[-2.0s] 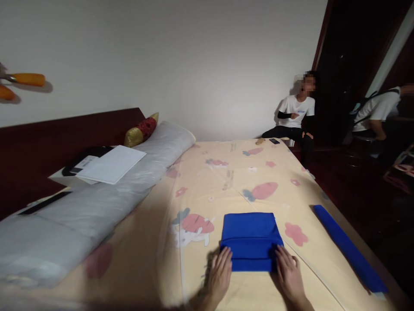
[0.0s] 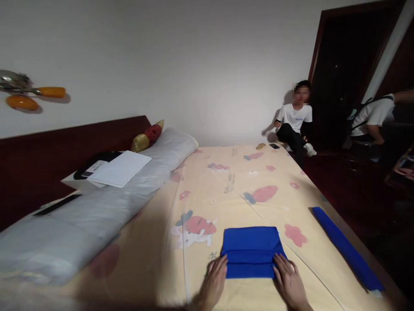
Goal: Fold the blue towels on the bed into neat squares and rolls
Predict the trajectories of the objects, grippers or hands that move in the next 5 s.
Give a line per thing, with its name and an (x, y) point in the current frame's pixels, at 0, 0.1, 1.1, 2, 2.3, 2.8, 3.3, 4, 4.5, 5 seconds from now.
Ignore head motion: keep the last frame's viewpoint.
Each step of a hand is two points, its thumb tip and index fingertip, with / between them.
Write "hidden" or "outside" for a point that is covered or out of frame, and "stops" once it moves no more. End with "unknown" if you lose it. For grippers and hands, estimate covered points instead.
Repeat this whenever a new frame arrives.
left hand: (227, 270)/(232, 259) (222, 270)/(229, 258) (239, 269)/(243, 255) (250, 269)/(253, 255) (251, 267)/(253, 254) (236, 258)/(238, 249) (229, 265)/(232, 255) (231, 269)/(239, 262) (237, 264)/(240, 251) (246, 264)/(251, 253)
right hand: (273, 271)/(270, 259) (275, 271)/(273, 259) (280, 265)/(275, 256) (257, 260)/(255, 248) (261, 257)/(261, 246) (265, 258)/(264, 248) (280, 259)/(277, 249) (278, 264)/(271, 260) (270, 263)/(266, 252) (259, 262)/(255, 253)

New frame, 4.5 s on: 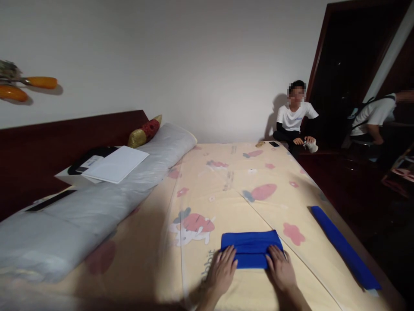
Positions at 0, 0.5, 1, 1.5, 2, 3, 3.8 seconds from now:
left hand: (235, 263)/(238, 250) (244, 262)/(249, 252) (246, 264)/(249, 253) (242, 263)/(246, 253) (236, 261)/(240, 250) (225, 256)/(226, 248) (239, 258)/(241, 245)
right hand: (267, 262)/(264, 251) (257, 261)/(253, 251) (254, 261)/(249, 250) (255, 259)/(250, 249) (258, 259)/(254, 248) (272, 252)/(270, 244) (273, 249)/(274, 239)

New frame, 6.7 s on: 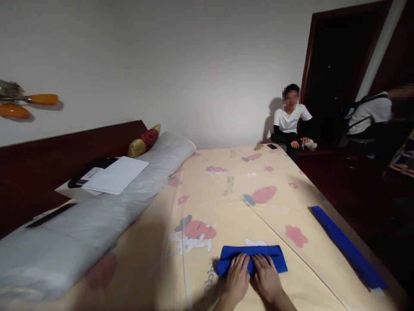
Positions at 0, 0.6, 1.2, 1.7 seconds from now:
left hand: (246, 271)/(250, 257) (247, 268)/(250, 254) (226, 276)/(236, 256) (235, 271)/(240, 254)
right hand: (259, 270)/(252, 256) (261, 266)/(257, 253) (275, 273)/(270, 256) (269, 270)/(259, 251)

